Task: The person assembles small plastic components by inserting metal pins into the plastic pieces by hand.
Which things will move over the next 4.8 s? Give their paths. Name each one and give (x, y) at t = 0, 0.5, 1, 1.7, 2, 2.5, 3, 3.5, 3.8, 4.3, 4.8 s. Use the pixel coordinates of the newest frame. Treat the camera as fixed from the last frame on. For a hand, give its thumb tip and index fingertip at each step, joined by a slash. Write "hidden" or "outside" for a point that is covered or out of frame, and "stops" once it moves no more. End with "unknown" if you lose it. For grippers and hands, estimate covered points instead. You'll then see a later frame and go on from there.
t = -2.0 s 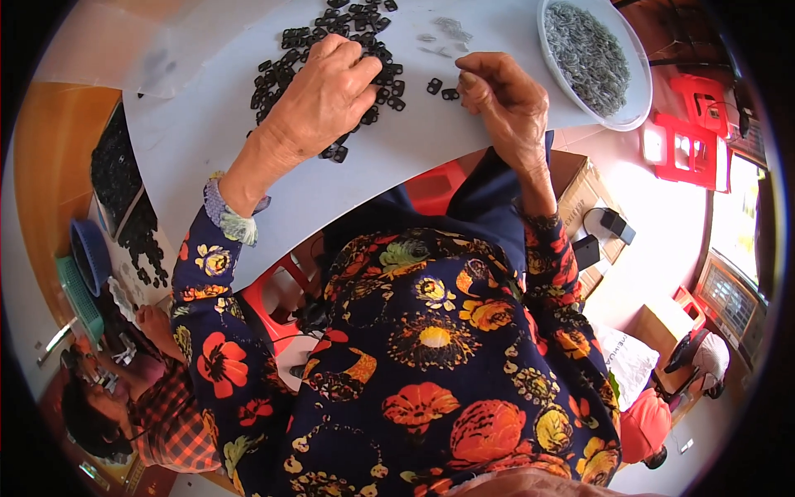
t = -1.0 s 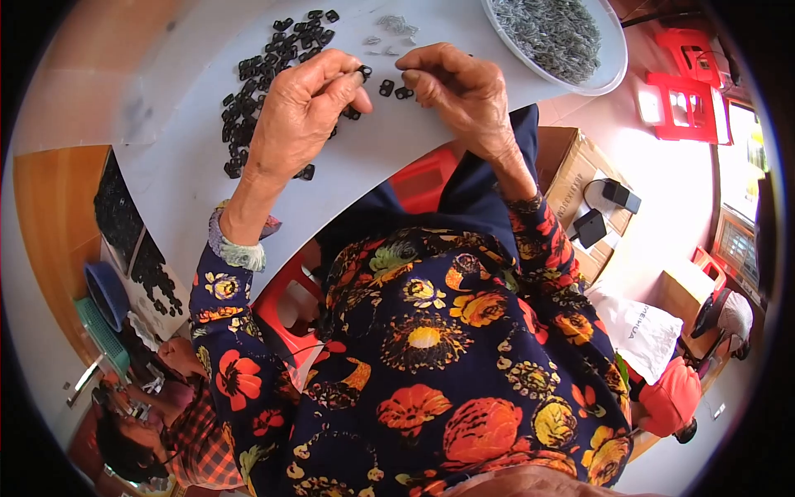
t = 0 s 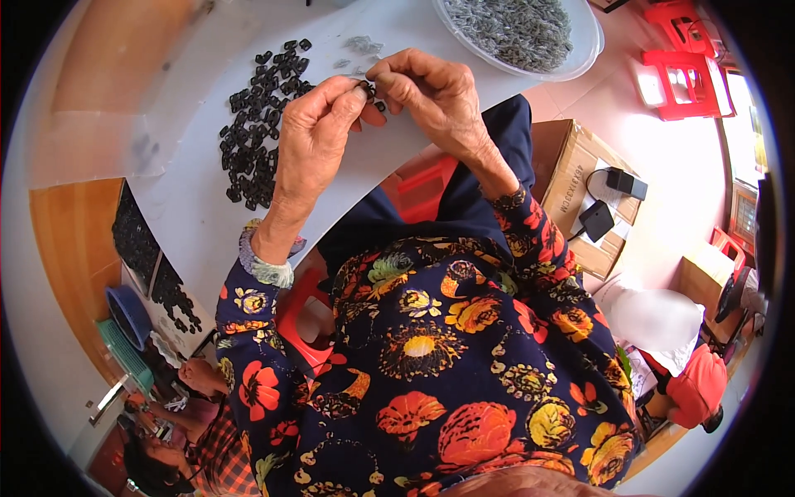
black plastic buckle piece: (368, 88) (363, 106) (378, 177) (396, 162) (393, 161) (376, 140) (381, 130) (378, 130) (380, 129) (375, 132) (374, 132)
small metal pin: hidden hidden hidden hidden hidden (375, 82) (377, 109) (374, 115) (374, 123) (373, 127) (373, 130)
left hand: (365, 94)/(376, 99) (367, 116)/(367, 124) (373, 185)/(371, 195) (392, 169)/(392, 169) (387, 167)/(394, 165) (371, 145)/(383, 153) (375, 135)/(383, 148) (376, 138)/(384, 144) (376, 138)/(384, 142) (372, 138)/(383, 139) (370, 135)/(380, 138)
right hand: (381, 81)/(377, 80) (376, 104)/(375, 96) (312, 112)/(305, 106) (376, 55)/(368, 53) (370, 66)/(376, 61) (397, 96)/(384, 79) (385, 110)/(379, 106) (383, 115)/(374, 108) (381, 119)/(378, 119) (373, 108)/(377, 117) (369, 109)/(372, 114)

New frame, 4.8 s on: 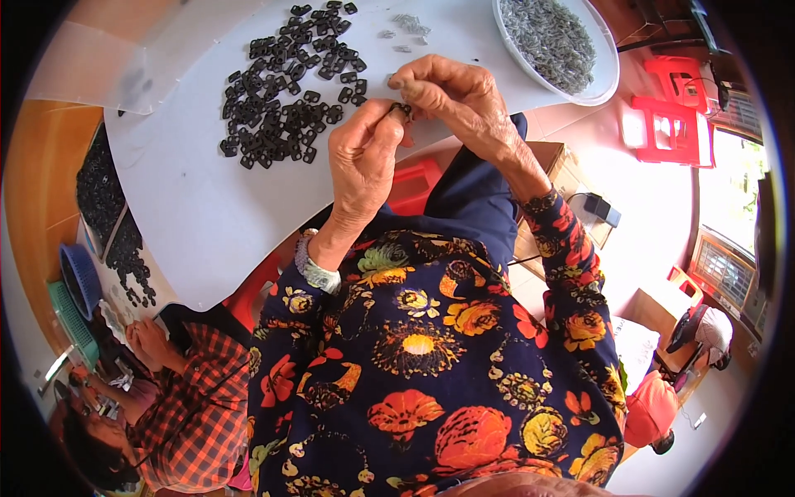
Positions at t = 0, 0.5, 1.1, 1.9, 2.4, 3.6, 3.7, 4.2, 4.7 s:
black plastic buckle piece: (404, 111) (395, 98) (407, 84) (405, 72) (399, 77) (407, 61) (406, 62) (402, 78) (405, 87)
black plastic buckle piece: hidden hidden hidden (387, 56) (387, 65) (401, 66) (400, 67) (400, 80) (403, 88)
left hand: (399, 112)/(407, 118) (399, 104)/(407, 109) (299, 76)/(297, 62) (380, 49)/(383, 43) (391, 49)/(392, 48) (400, 55)/(390, 70) (399, 55)/(390, 69) (397, 65)/(391, 77) (400, 76)/(398, 69)
right hand: (409, 85)/(404, 92) (409, 96)/(406, 96) (402, 92)/(394, 80) (410, 73)/(398, 63) (407, 77)/(403, 58) (411, 77)/(413, 51) (409, 79)/(410, 50) (394, 101)/(406, 68) (396, 106)/(409, 77)

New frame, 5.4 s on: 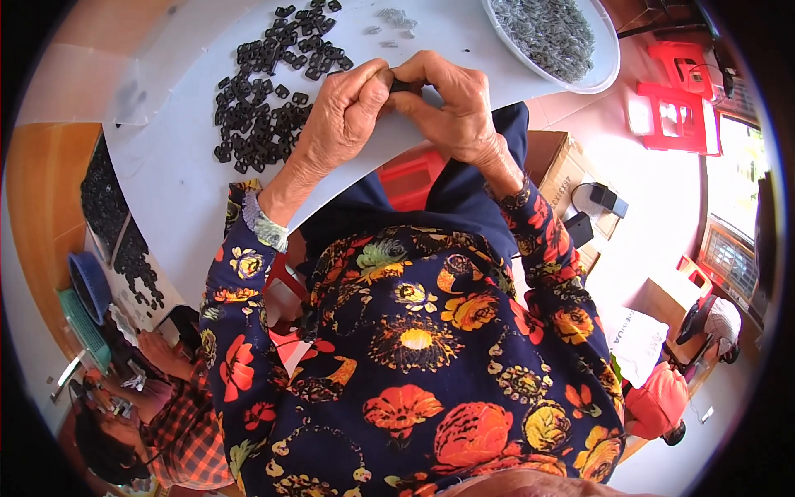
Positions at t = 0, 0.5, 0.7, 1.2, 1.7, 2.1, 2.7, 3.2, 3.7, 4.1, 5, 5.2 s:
black plastic buckle piece: (399, 84) (393, 79) (358, 28) hidden hidden hidden hidden hidden hidden hidden hidden hidden
black plastic buckle piece: (396, 84) (390, 79) (356, 28) hidden hidden hidden hidden hidden hidden hidden hidden hidden
left hand: (393, 74)/(383, 87) (387, 69)/(375, 80) (343, 24)/(336, 43) (302, 17)/(307, 22) (266, 99)/(281, 105) (366, 100)/(374, 79) (297, 7)/outside (272, 47)/(276, 34) (307, 27)/(299, 28) (295, 4)/(288, 6) (302, 29)/(308, 20) (324, 42)/(334, 24)
right hand: (390, 100)/(403, 80) (388, 94)/(397, 72) (391, 88)/(397, 51) (394, 76)/(395, 56) (407, 74)/(404, 60) (407, 76)/(406, 63) (397, 84)/(397, 72) (398, 84)/(399, 71) (394, 85)/(395, 70) (392, 85)/(394, 70) (391, 85)/(392, 73) (439, 49)/(430, 49)

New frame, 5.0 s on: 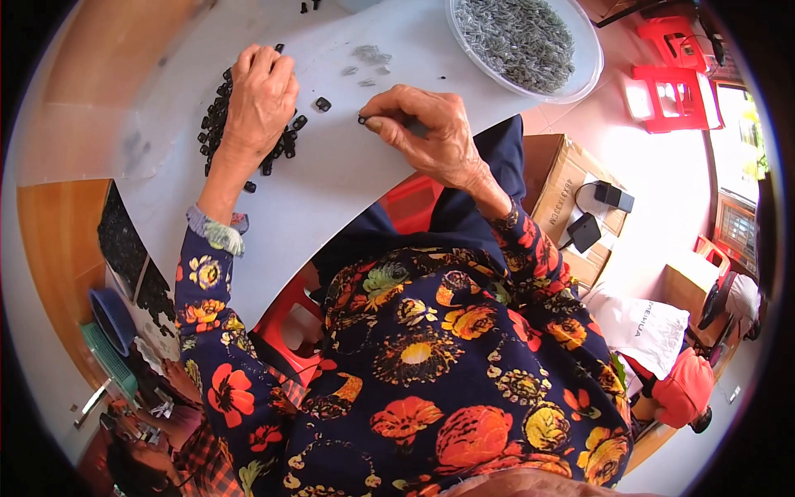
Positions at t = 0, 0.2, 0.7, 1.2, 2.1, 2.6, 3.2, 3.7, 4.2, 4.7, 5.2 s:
black plastic buckle piece: (379, 116) (379, 116) (379, 116) (378, 104) (349, 104) (329, 116) (363, 113) (379, 133) (375, 135) (378, 133) (376, 124)
left hand: (288, 73)/(291, 65) (308, 87)/(314, 69) (478, 242)/(487, 237) (448, 197)/(452, 196) (353, 105)/(348, 102) (328, 117)/(336, 111) (355, 111)/(367, 111) (373, 134)/(381, 131) (367, 137)/(377, 134) (372, 133)/(379, 132) (370, 122)/(377, 123)
right hand: (372, 124)/(372, 111) (411, 84)/(404, 83) (394, 86)/(393, 79) (382, 102)/(383, 88) (366, 92)/(359, 97) (347, 109)/(344, 109) (381, 58)/(376, 49) (373, 41)/(375, 37) (444, 8)/(449, 10) (432, 30)/(442, 30) (432, 22)/(438, 23)

